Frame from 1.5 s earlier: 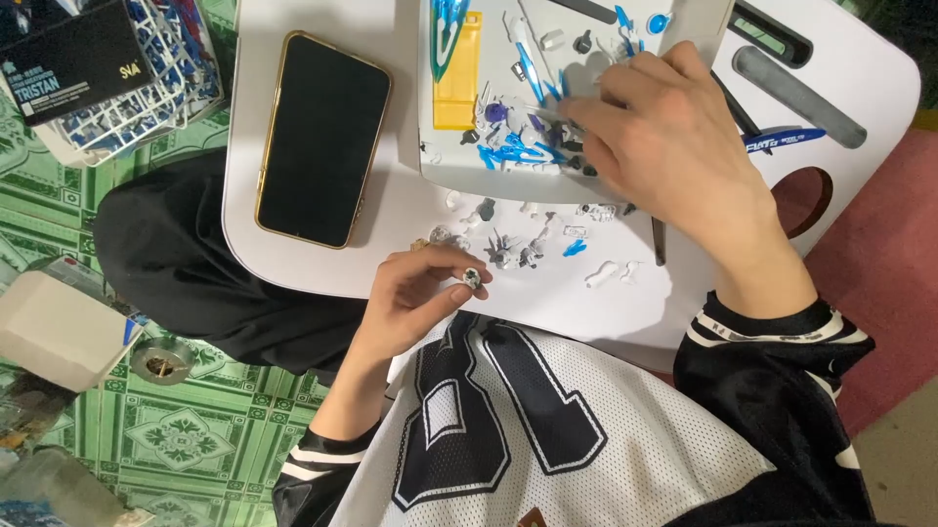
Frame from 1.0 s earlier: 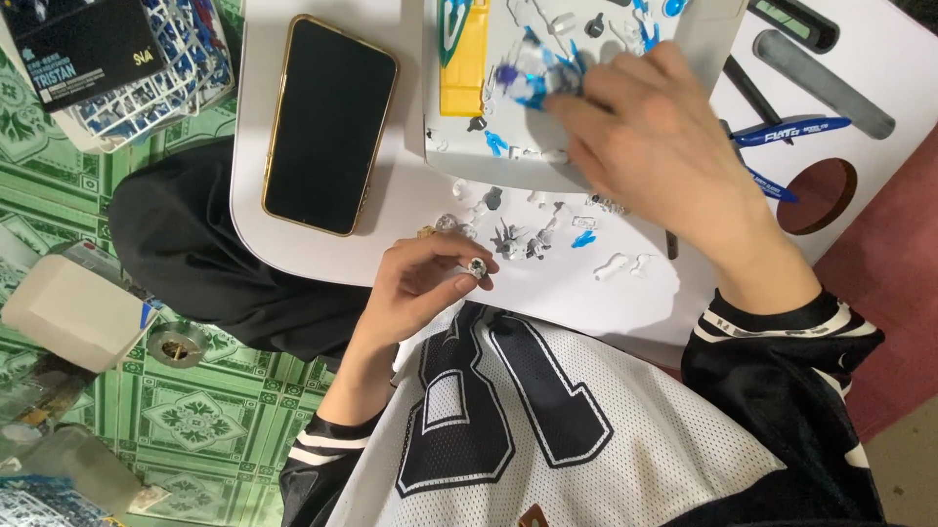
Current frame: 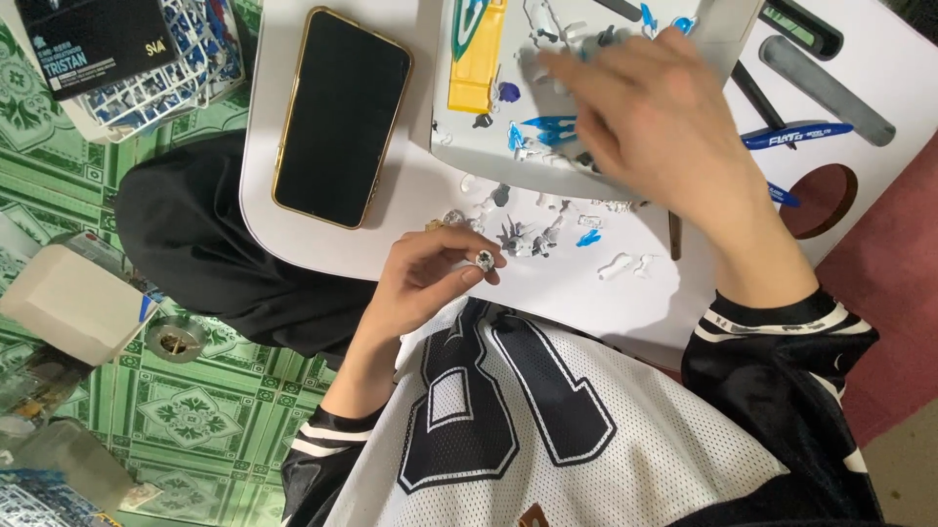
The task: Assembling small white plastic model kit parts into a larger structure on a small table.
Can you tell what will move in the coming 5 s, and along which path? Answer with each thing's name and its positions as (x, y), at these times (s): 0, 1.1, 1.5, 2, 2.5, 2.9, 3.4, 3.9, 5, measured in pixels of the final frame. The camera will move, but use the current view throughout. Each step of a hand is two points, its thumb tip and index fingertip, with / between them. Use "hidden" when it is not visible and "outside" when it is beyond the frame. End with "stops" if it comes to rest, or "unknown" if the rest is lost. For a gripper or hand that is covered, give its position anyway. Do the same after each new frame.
white and gray model subassembly: (485, 261) (484, 255) (479, 252) (479, 250) (471, 264) (478, 283) (524, 298) (534, 302) (527, 299)
left hand: (483, 268)/(497, 256) (477, 267)/(492, 249) (475, 264)/(489, 247) (474, 261)/(489, 244) (469, 273)/(482, 258) (472, 291)/(478, 275) (527, 311)/(529, 290) (533, 311)/(537, 295) (529, 314)/(534, 286)
right hand: (590, 95)/(545, 69) (743, 8)/(706, 19) (664, 18)/(629, 21) unknown

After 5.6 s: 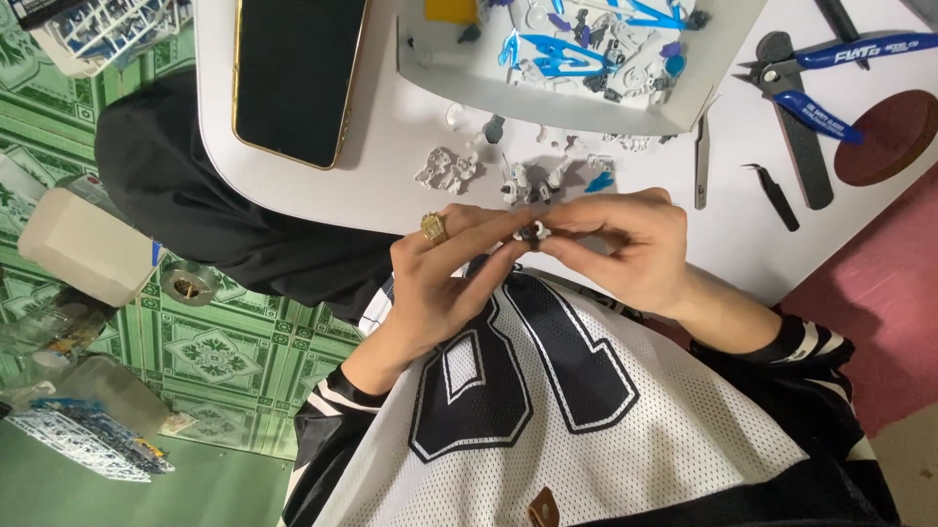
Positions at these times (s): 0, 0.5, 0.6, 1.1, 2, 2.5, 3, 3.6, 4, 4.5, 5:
white and gray model subassembly: (532, 233) (535, 233) (537, 235) (529, 231) (533, 249) (543, 258) (548, 258) (549, 267) (547, 261) (553, 269) (562, 278)
small white armor piece: hidden hidden hidden (548, 229) (587, 222) (601, 245) (604, 252) (620, 259) (622, 259) (609, 264) (608, 263)
left hand: (527, 247)/(537, 213) (536, 253)/(534, 219) (540, 252)/(535, 219) (530, 247)/(528, 220) (532, 261)/(532, 228) (542, 269)/(553, 247) (544, 269)/(550, 253) (538, 278)/(547, 265) (537, 279)/(541, 246) (546, 281)/(545, 257) (555, 287)/(559, 270)
right hand: (545, 237)/(545, 211) (552, 234)/(546, 217) (550, 238)/(545, 217) (542, 237)/(541, 214) (584, 242)/(559, 227) (543, 252)/(549, 246) (542, 249)/(561, 258) (558, 275)/(566, 264) (561, 265)/(571, 256) (552, 277)/(557, 261) (558, 283)/(558, 286)

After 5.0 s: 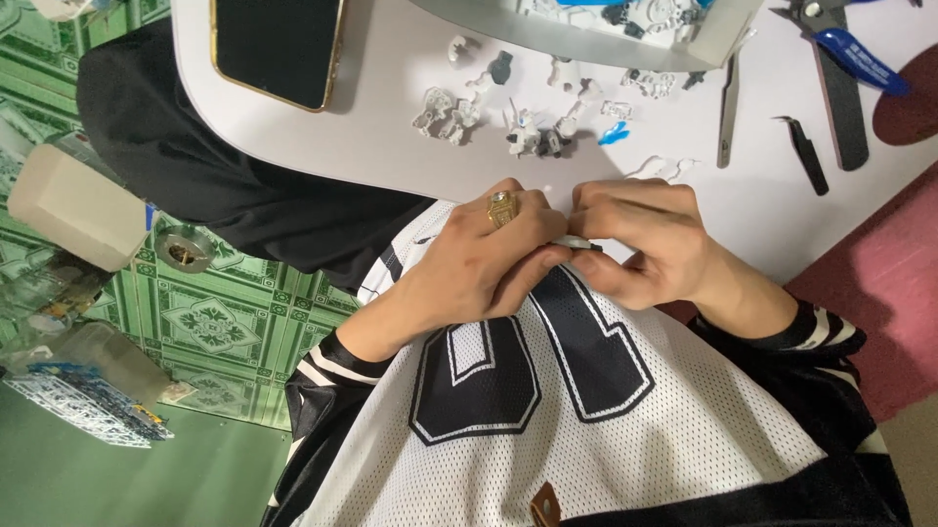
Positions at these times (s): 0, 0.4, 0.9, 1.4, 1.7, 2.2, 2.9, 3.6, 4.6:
white and gray model subassembly: (576, 242) (578, 219) (581, 234) (567, 207) (516, 178) (540, 201) (583, 200) (585, 204) (595, 206)
small white armor piece: (628, 225) (626, 225) (625, 224) (612, 200) (625, 170) (623, 170) (593, 191) (597, 199) (608, 199)
left hand: (569, 250)/(574, 233) (549, 229)/(571, 219) (563, 244)/(569, 235) (560, 229)/(566, 199) (513, 192)/(520, 164) (536, 206)/(546, 170) (592, 217)/(582, 171) (577, 221)/(589, 171) (582, 221)/(595, 182)
right hand: (572, 247)/(571, 252) (566, 220)/(578, 237) (579, 234)/(584, 243) (563, 216)/(559, 226) (630, 182)/(567, 138) (605, 182)/(609, 150) (597, 196)/(597, 191) (592, 216)/(601, 173) (593, 224)/(615, 177)

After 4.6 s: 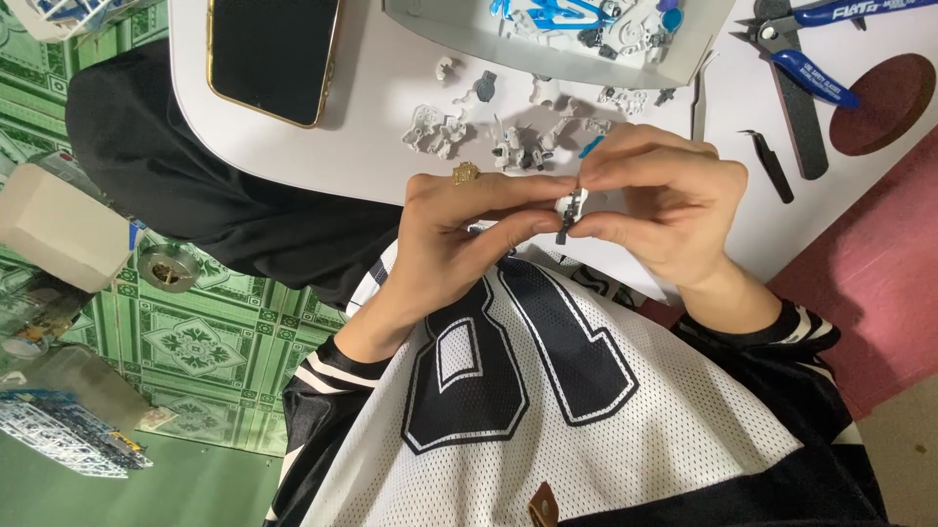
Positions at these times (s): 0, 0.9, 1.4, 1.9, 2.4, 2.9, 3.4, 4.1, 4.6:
left hand: (557, 224)/(566, 187) (546, 214)/(559, 173) (540, 224)/(555, 215) (556, 240)/(569, 226) (558, 234)/(564, 205) (552, 227)/(566, 199) (566, 230)/(578, 199) (567, 226)/(589, 191) (564, 231)/(586, 200)
right hand: (568, 229)/(586, 184) (586, 235)/(604, 182) (585, 249)/(605, 192) (573, 237)/(600, 192) (563, 236)/(594, 188) (566, 234)/(595, 188) (587, 222)/(602, 202) (609, 218)/(595, 202) (594, 234)/(596, 202)

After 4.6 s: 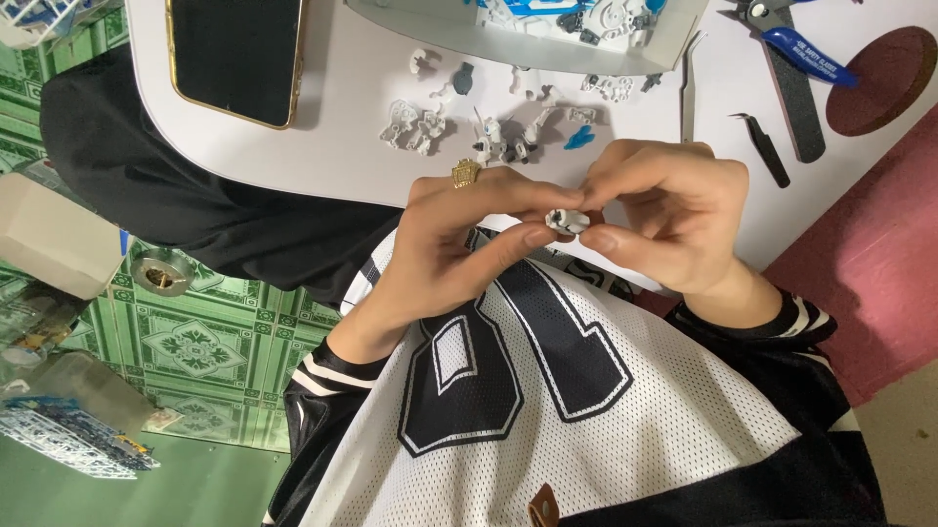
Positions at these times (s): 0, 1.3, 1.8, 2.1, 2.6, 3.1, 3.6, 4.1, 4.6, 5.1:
white and gray model subassembly: (567, 221) (550, 180) (539, 192) (567, 199) (583, 183) (599, 175) (619, 176) (615, 173) (622, 171) (634, 175)
left hand: (554, 234)/(575, 201) (547, 184)/(547, 167) (526, 195)/(534, 167) (559, 202)/(566, 176) (580, 183)/(583, 159) (598, 176)/(595, 154) (621, 179)/(613, 154) (618, 174)/(606, 152) (625, 171)/(616, 151) (636, 175)/(626, 155)
right hand: (586, 232)/(588, 199) outside (795, 194)/(811, 180) (769, 161)/(788, 148) (739, 135)/(763, 121) (726, 135)/(756, 117) (776, 133)/(805, 96) (766, 129)/(813, 96) (763, 132)/(799, 98) (745, 131)/(779, 95)

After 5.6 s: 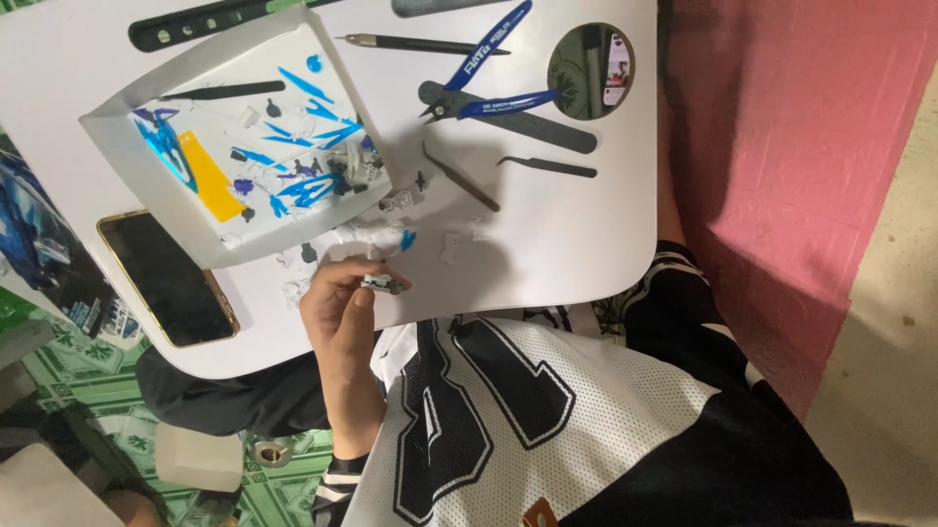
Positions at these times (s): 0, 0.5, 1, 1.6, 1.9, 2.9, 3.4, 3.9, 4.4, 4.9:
white and gray model subassembly: (383, 283) (388, 294) (404, 287) (406, 282) (409, 278) (401, 281) stops
left hand: (367, 236)/(377, 224) (377, 297)/(387, 280) (391, 292)/(397, 274) (392, 285)/(398, 268) (395, 283)/(400, 266) (389, 287)/(393, 268) stops
right hand: (623, 88)/(625, 55) (649, 72)/(643, 70) (639, 103)/(645, 48) (636, 102)/(646, 64) (634, 113)/(642, 74) (639, 120)/(639, 75) (641, 118)/(646, 73) (643, 115)/(647, 78) (636, 116)/(640, 76) (649, 113)/(659, 74)

